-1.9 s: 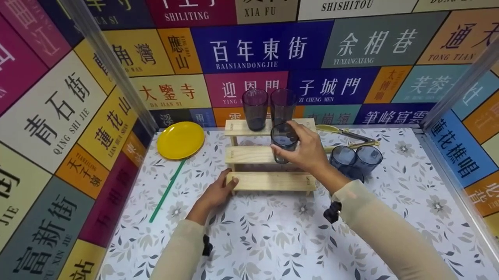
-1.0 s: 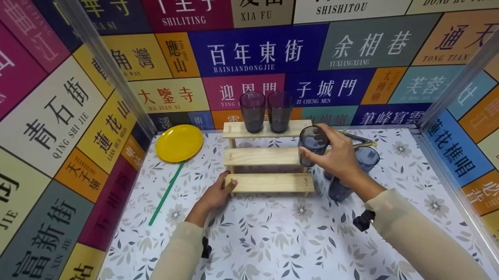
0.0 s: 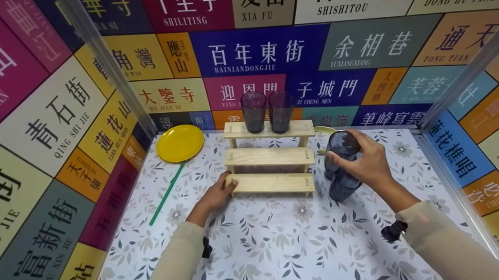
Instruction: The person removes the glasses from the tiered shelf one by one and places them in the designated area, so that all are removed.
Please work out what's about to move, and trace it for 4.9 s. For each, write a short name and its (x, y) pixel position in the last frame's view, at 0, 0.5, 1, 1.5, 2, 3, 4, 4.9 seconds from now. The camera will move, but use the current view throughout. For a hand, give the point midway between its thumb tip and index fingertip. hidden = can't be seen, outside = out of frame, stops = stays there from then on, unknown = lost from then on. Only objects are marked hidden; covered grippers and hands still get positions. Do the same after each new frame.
blue-gray translucent glass: (341, 151) (352, 153) (364, 155) (379, 159) (383, 160) (378, 179) (373, 184) (371, 183)
right hand: (342, 140) (352, 141) (364, 144) (378, 146) (384, 148) (378, 170) (375, 176) (375, 174)

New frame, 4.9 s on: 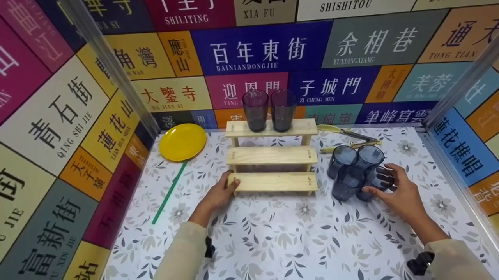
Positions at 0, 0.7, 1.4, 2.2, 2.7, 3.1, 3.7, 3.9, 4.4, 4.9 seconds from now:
blue-gray translucent glass: (282, 110) (282, 110) (282, 110) (282, 110) (283, 110) (282, 109) (284, 110) (288, 111) (301, 116) (314, 122)
right hand: (379, 173) (384, 165) (368, 137) (307, 106) (287, 98) (283, 96) (284, 98) (288, 98) (301, 102) (313, 111)

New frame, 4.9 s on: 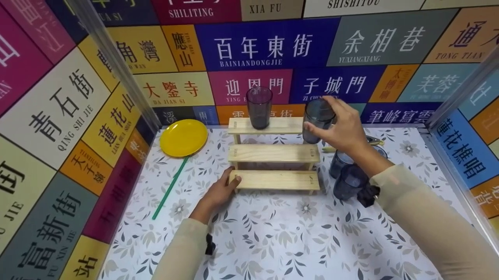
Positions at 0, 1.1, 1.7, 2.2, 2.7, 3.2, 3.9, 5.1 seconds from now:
blue-gray translucent glass: (317, 121) (341, 147) (346, 163) (347, 172) (353, 186) (359, 200) (361, 208) (360, 207)
right hand: (317, 109) (341, 136) (344, 152) (345, 160) (350, 176) (355, 190) (358, 199) (359, 197)

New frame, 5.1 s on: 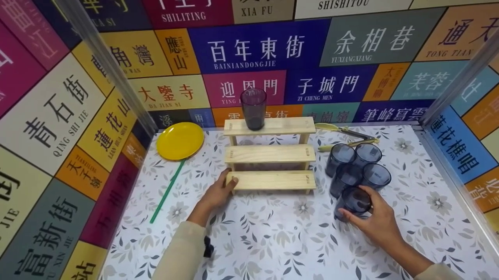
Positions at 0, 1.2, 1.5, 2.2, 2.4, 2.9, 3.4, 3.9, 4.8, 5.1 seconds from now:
blue-gray translucent glass: (253, 109) (253, 109) (253, 109) (253, 109) (253, 109) (253, 109) (254, 109) (253, 109) (262, 105) (268, 106)
right hand: (354, 195) (362, 172) (350, 153) (303, 118) (294, 111) (266, 102) (257, 96) (254, 96) (261, 91) (268, 93)

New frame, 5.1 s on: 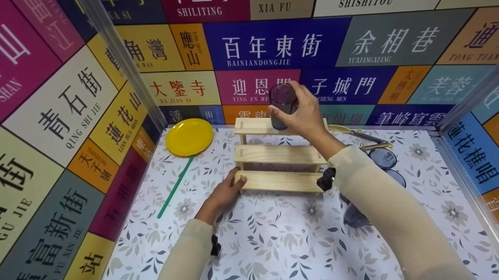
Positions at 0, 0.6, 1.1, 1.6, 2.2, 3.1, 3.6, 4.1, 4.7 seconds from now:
blue-gray translucent glass: (281, 106) (302, 110) (321, 116) (344, 127) (376, 150) (409, 181) (408, 192) (402, 204) (398, 210)
right hand: (282, 93) (302, 97) (322, 102) (344, 116) (377, 138) (408, 167) (409, 179) (402, 194) (398, 202)

